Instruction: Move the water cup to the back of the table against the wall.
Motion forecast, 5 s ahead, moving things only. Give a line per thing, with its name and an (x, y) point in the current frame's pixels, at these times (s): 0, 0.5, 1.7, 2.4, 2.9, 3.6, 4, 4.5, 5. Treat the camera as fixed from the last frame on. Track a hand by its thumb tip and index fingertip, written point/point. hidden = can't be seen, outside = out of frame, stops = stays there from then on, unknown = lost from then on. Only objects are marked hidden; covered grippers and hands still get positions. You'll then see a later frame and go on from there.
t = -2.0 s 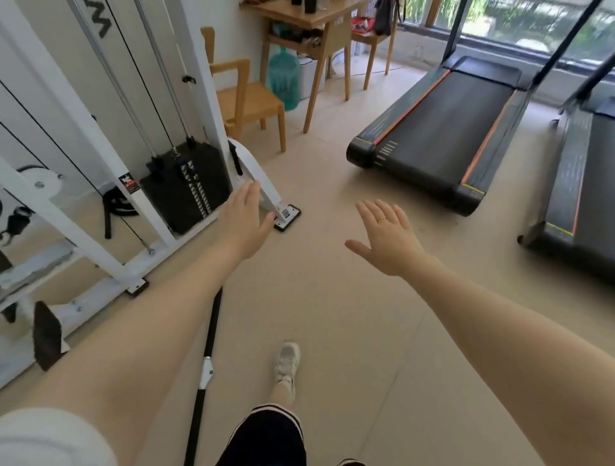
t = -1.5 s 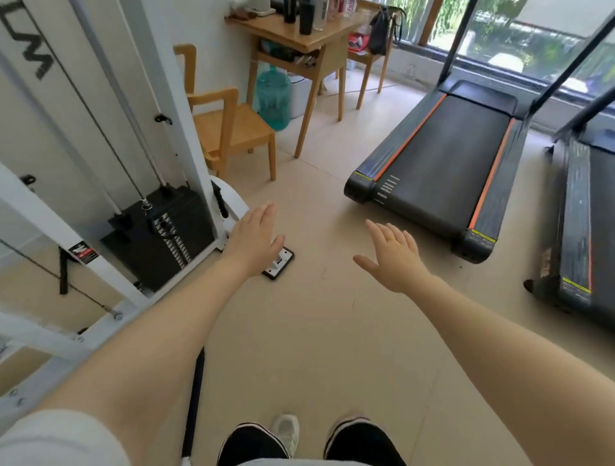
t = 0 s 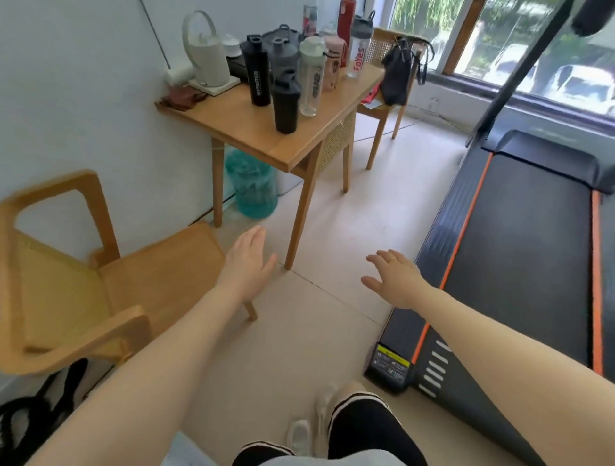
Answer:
pink-lidded cartoon bottle: (332, 63) (332, 63) (332, 63) (331, 61) (331, 60) (337, 64) (336, 69) outside outside
clear shaker with gray lid and red lettering: (358, 46) (358, 46) (358, 46) (358, 43) (359, 43) (355, 47) (353, 49) outside outside
left hand: (277, 250)/(264, 221) (322, 142)/(318, 128) (388, 35)/(388, 38) (358, 32)/(347, 25) (346, 44)/(331, 36) (354, 50)/(332, 40) (353, 53)/(335, 49) outside outside
right hand: (362, 275)/(368, 253) (365, 166)/(370, 161) (391, 47)/(389, 43) (373, 30)/(357, 15) (370, 27)/(363, 21) (373, 41)/(352, 20) (367, 46)/(354, 27) outside outside

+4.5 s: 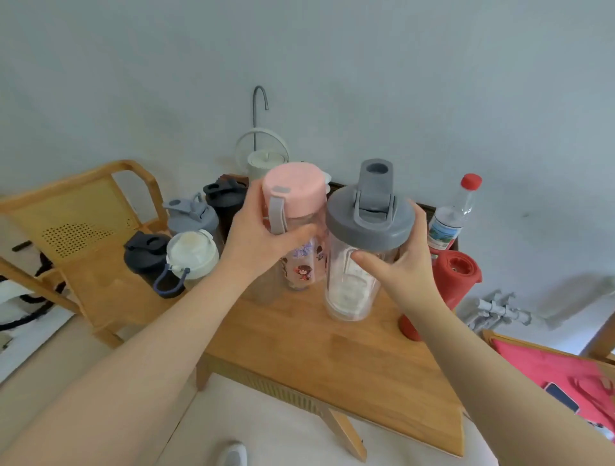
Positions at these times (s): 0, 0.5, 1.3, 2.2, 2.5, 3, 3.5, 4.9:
pink-lidded cartoon bottle: (299, 226) (204, 90) (203, 161) (203, 185) (204, 182) (199, 191) (190, 193) (186, 192)
clear shaker with gray lid and red lettering: (363, 245) (260, 106) (244, 147) (221, 172) stops
tall black shaker bottle: (226, 202) (226, 202) (226, 202) (226, 202) (226, 202) (226, 206) (233, 211) (243, 188)
left hand: (321, 229)/(284, 179) (205, 81)/(185, 33) (199, 155)/(195, 132) (200, 179)/(195, 153) (200, 174)/(198, 151) (198, 181)/(194, 160) (188, 185)/(192, 158) (211, 171)/(213, 132)
right hand: (351, 254)/(386, 200) (236, 90)/(274, 61) (232, 142)/(252, 121) (217, 171)/(230, 148) (214, 170)/(225, 157) (214, 195)/(205, 177) (220, 210)/(216, 182) (226, 179)/(243, 157)

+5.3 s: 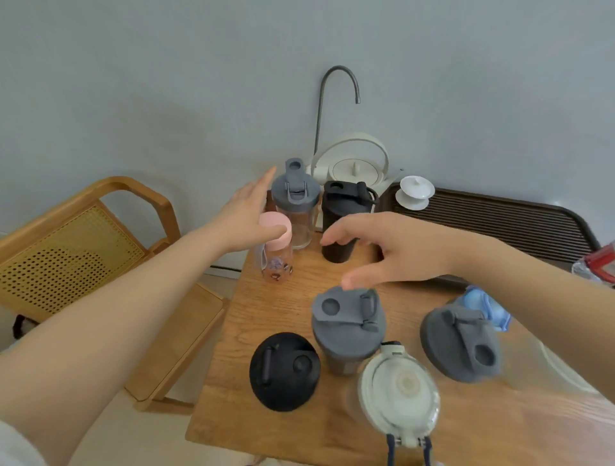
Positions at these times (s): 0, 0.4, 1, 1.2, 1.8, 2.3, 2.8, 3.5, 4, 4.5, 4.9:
pink-lidded cartoon bottle: (276, 248) (276, 248) (276, 248) (276, 248) (276, 248) (276, 248) (279, 233) (246, 250) (259, 287) (294, 294) (293, 293)
clear shaker with gray lid and red lettering: (296, 206) (296, 206) (296, 206) (296, 206) (296, 206) (296, 206) (296, 206) (296, 206) (296, 206) (296, 206) (299, 192)
gray shaker bottle: (348, 329) (339, 337) (343, 327) (347, 294) (356, 265) (355, 254) (344, 254) stops
short black shaker bottle: (284, 371) (284, 371) (298, 372) (294, 331) (303, 294) (306, 290) (300, 285) (280, 282) (275, 241) (280, 237) (280, 237)
left hand: (287, 226)/(275, 164) (275, 270)/(273, 209) (292, 416)/(313, 334) (298, 366)/(306, 296) (316, 313)/(309, 254) (318, 306)/(312, 248) (298, 235)/(289, 195) (237, 249)/(257, 207) (253, 292)/(278, 244) (300, 292)/(310, 239) (302, 200)/(297, 166)
right hand: (334, 284)/(316, 243) (345, 366)/(331, 292) (351, 343)/(338, 267) (363, 309)/(361, 244) (364, 243)/(379, 203) (358, 268)/(362, 212) (355, 245)/(381, 177) (293, 290)/(279, 246) (282, 232)/(286, 206) (344, 265)/(343, 197) (342, 259)/(356, 197)

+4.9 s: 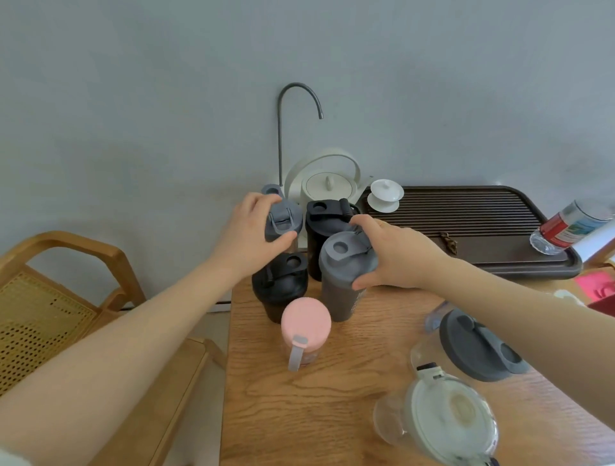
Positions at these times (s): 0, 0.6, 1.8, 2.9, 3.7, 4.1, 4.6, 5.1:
clear shaker with gray lid and red lettering: (283, 219) (280, 213) (280, 213) (280, 213) (247, 215) stops
tall black shaker bottle: (328, 223) (329, 219) (362, 276) (351, 274) (351, 274) (351, 274) (334, 265) (303, 268)
gray shaker bottle: (346, 273) (353, 271) (345, 224) (337, 219) (295, 215) stops
short black shaker bottle: (280, 284) (280, 284) (280, 284) (280, 284) (280, 284) (280, 284) (289, 274) (261, 276)
left hand: (296, 231)/(282, 195) (357, 290)/(352, 225) (346, 233)/(334, 186) (287, 251)/(239, 218) (260, 216)/(241, 187) (263, 219)/(224, 178) (300, 292)/(282, 233) (269, 290)/(259, 239)
right hand: (350, 284)/(349, 217) (339, 219)/(335, 198) (376, 264)/(369, 238) (341, 192)/(344, 195) (302, 194)/(309, 201) (327, 259)/(330, 219) (325, 274)/(325, 227) (292, 285)/(300, 236)

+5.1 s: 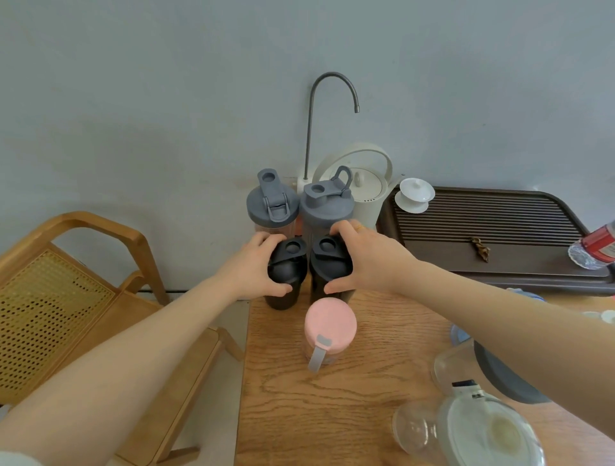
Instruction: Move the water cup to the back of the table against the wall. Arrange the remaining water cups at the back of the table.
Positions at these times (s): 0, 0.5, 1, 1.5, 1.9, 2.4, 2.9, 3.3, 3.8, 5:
clear shaker with gray lid and red lettering: (273, 207) (277, 202) (285, 211) (286, 217) (284, 222) stops
clear bottle with white lid and blue loop: (473, 429) (473, 429) (473, 429) (473, 429) (473, 429) (473, 429) (457, 435) (432, 407) (421, 334) (403, 295)
frosted shaker with gray lid: (490, 371) (490, 371) (490, 371) (490, 371) (490, 371) (490, 371) (488, 357) (484, 339) (438, 241) (377, 231)
left hand: (294, 288)/(286, 233) (300, 211)/(256, 162) (299, 228)/(280, 171) (303, 239)/(279, 173) (305, 221)/(284, 166) (500, 395)/(528, 330) outside/(540, 428) (447, 462)/(510, 379) (451, 376)/(471, 300) (442, 302)/(431, 235)
right hand: (321, 285)/(330, 234) (319, 221)/(318, 177) (324, 198)/(326, 176) (331, 205)/(316, 176) (332, 199)/(326, 152) (527, 367)/(514, 304) (523, 413)/(503, 312) (504, 369)/(510, 297) (445, 255)/(465, 198) (401, 258)/(390, 211)

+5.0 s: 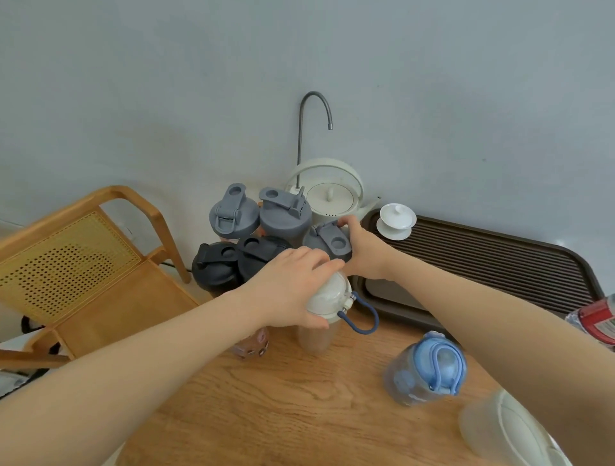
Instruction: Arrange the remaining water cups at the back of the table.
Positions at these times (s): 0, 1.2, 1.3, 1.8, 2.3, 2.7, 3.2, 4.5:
pink-lidded cartoon bottle: (251, 342) (251, 342) (251, 342) (251, 342) (251, 342) (251, 342) (251, 342) (180, 321)
clear bottle with white lid and blue loop: (323, 309) (317, 275) stops
frosted shaker with gray lid: (328, 245) (336, 229) stops
small blue bottle: (427, 369) (427, 369) (427, 369) (417, 357) (411, 348) (383, 354) (298, 356) (281, 333)
white shaker cup: (507, 431) (507, 431) (507, 431) (528, 444) (525, 439) (492, 418) (327, 370) (309, 363)
left hand: (334, 319)/(346, 253) (326, 322)/(378, 258) (367, 341)/(414, 282) (446, 417)/(441, 321) (465, 409)/(450, 338) (432, 415)/(416, 353) (293, 407)/(298, 346) (186, 333)/(192, 271)
right hand: (328, 272)/(335, 227) (410, 295)/(399, 272) (442, 303)/(432, 280) (521, 450)/(565, 403) (505, 463)/(554, 397) (479, 441)/(523, 370) (313, 393)/(342, 329) (224, 352)/(248, 300)

